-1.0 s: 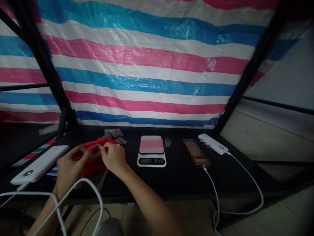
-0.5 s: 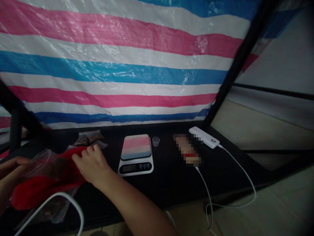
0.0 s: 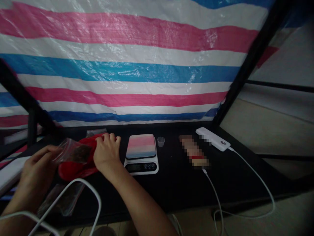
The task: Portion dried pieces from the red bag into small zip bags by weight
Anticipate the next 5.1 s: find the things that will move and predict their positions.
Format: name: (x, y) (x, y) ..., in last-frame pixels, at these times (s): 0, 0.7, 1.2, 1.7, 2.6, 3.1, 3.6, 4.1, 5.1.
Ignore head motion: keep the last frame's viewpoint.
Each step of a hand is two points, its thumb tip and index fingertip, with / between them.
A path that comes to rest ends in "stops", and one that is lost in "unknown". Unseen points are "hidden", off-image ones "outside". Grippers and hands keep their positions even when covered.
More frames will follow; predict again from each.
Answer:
red plastic bag of dried pieces: (81, 161) (72, 165) (67, 172) (47, 175) (8, 195) stops
small clear zip bag: hidden (93, 145) (70, 146) (80, 151) (67, 163) (64, 167) (59, 168) (54, 166) (67, 158)
right hand: (97, 145)/(98, 142) (96, 143)/(99, 140) (77, 145)/(83, 140) (85, 148)/(89, 144) (69, 161)/(70, 154) (68, 157)/(71, 154) (64, 156)/(61, 157) (61, 151)/(63, 152) (76, 162)/(79, 160)

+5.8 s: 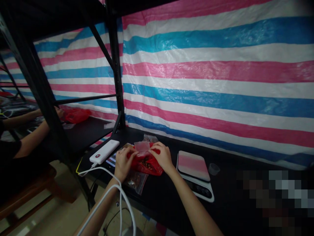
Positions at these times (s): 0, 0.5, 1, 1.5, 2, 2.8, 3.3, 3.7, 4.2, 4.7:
small clear zip bag: (142, 149) (148, 152) (167, 156) (175, 150) (174, 150) (176, 151) (176, 150) (173, 152) (172, 150) (172, 154)
left hand: (137, 152)/(136, 153) (149, 150)/(147, 139) (166, 145)/(166, 144) (170, 142)/(171, 140) (169, 144)/(167, 144) (170, 144)/(169, 144) (168, 143)/(167, 139) (161, 137)/(159, 133) (170, 142)/(168, 141) (168, 142)/(168, 142)
right hand: (149, 151)/(149, 151) (157, 158)/(157, 158) (176, 159)/(174, 159) (184, 148)/(183, 149) (185, 147)/(183, 147) (184, 148)/(182, 147) (184, 147)/(183, 146) (182, 148)/(181, 148) stops

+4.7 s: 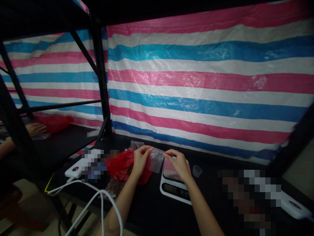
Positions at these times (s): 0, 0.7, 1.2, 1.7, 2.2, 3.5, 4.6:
small clear zip bag: (156, 160) (157, 162) (157, 162) (156, 163) (157, 165) (158, 165) (156, 153)
left hand: (153, 148)/(153, 148) (152, 150)/(152, 151) (154, 152)/(154, 152) (153, 151)/(153, 152) (158, 155)/(158, 155) (157, 154)/(159, 159) (140, 153)/(143, 158)
right hand: (165, 154)/(164, 155) (165, 154)/(164, 156) (163, 155)/(163, 155) (162, 155)/(161, 156) (161, 156)/(161, 158) (162, 155)/(161, 157) (151, 142)/(153, 142)

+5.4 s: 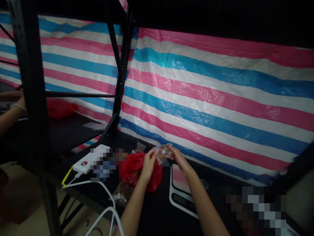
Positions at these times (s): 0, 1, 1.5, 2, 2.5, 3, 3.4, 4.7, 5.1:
red plastic bag of dried pieces: (140, 172) (140, 172) (140, 172) (140, 172) (140, 175) (140, 172) (141, 173) (152, 175) (152, 175)
small clear zip bag: (164, 153) (162, 158) (161, 158) (157, 154) (145, 157) (144, 159) (141, 159) (137, 157) (139, 158)
left hand: (158, 149)/(160, 150) (167, 157)/(162, 162) (169, 158)/(168, 164) (158, 152)/(157, 158) (139, 154)/(139, 157) (131, 159)/(133, 160) (132, 160)/(136, 158) (141, 164)/(141, 150) (137, 163)/(137, 159)
right hand: (169, 144)/(165, 151) (164, 163)/(162, 159) (171, 159)/(166, 160) (167, 160)/(161, 155) (151, 160)/(149, 157) (146, 163)/(145, 157) (143, 164)/(141, 155) (148, 154)/(146, 153) (150, 155)/(149, 153)

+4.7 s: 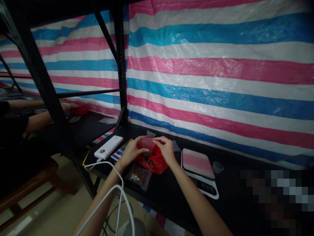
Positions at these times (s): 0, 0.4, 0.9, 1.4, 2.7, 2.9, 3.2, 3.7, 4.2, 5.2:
small clear zip bag: (147, 144) (149, 145) (151, 149) (153, 146) (153, 146) (151, 141) (156, 137) (181, 135) (178, 137) (178, 139)
left hand: (148, 149)/(148, 138) (145, 149)/(146, 146) (145, 148)/(145, 149) (146, 151)/(145, 148) (144, 147)/(145, 147) (144, 145)/(143, 145) (148, 139)/(147, 135) (174, 138)/(174, 141) (171, 140)/(172, 142) (173, 142)/(173, 144)
right hand: (154, 140)/(152, 140) (157, 141)/(155, 139) (157, 144)/(157, 143) (160, 143)/(162, 144) (152, 149)/(151, 146) (153, 149)/(153, 145) (160, 143)/(159, 141) (184, 142)/(184, 140) (184, 144)/(182, 146) (181, 145)/(180, 146)

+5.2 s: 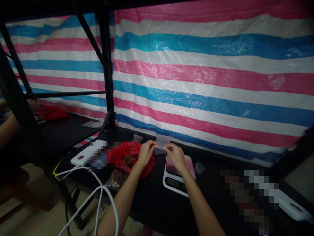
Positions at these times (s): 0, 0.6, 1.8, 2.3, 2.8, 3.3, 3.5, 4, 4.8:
red plastic bag of dried pieces: (130, 159) (130, 159) (130, 159) (130, 159) (130, 159) (130, 159) (130, 159) (130, 159) (119, 160)
small clear zip bag: (162, 142) (164, 143) (164, 143) (161, 140) (160, 139) (161, 138) (160, 138) (164, 142) (145, 138)
left hand: (157, 145)/(157, 146) (160, 146)/(159, 147) (160, 148)/(160, 150) (159, 146)/(159, 147) (161, 148)/(161, 150) (160, 146)/(160, 148) (160, 146)/(159, 149) (166, 149)/(168, 145) (121, 162)/(126, 159)
right hand: (164, 147)/(164, 148) (163, 148)/(164, 148) (162, 149)/(162, 149) (163, 147)/(163, 148) (163, 148)/(163, 148) (164, 147)/(164, 148) (163, 147)/(163, 148) (171, 140)/(168, 142) (145, 137)/(145, 135)

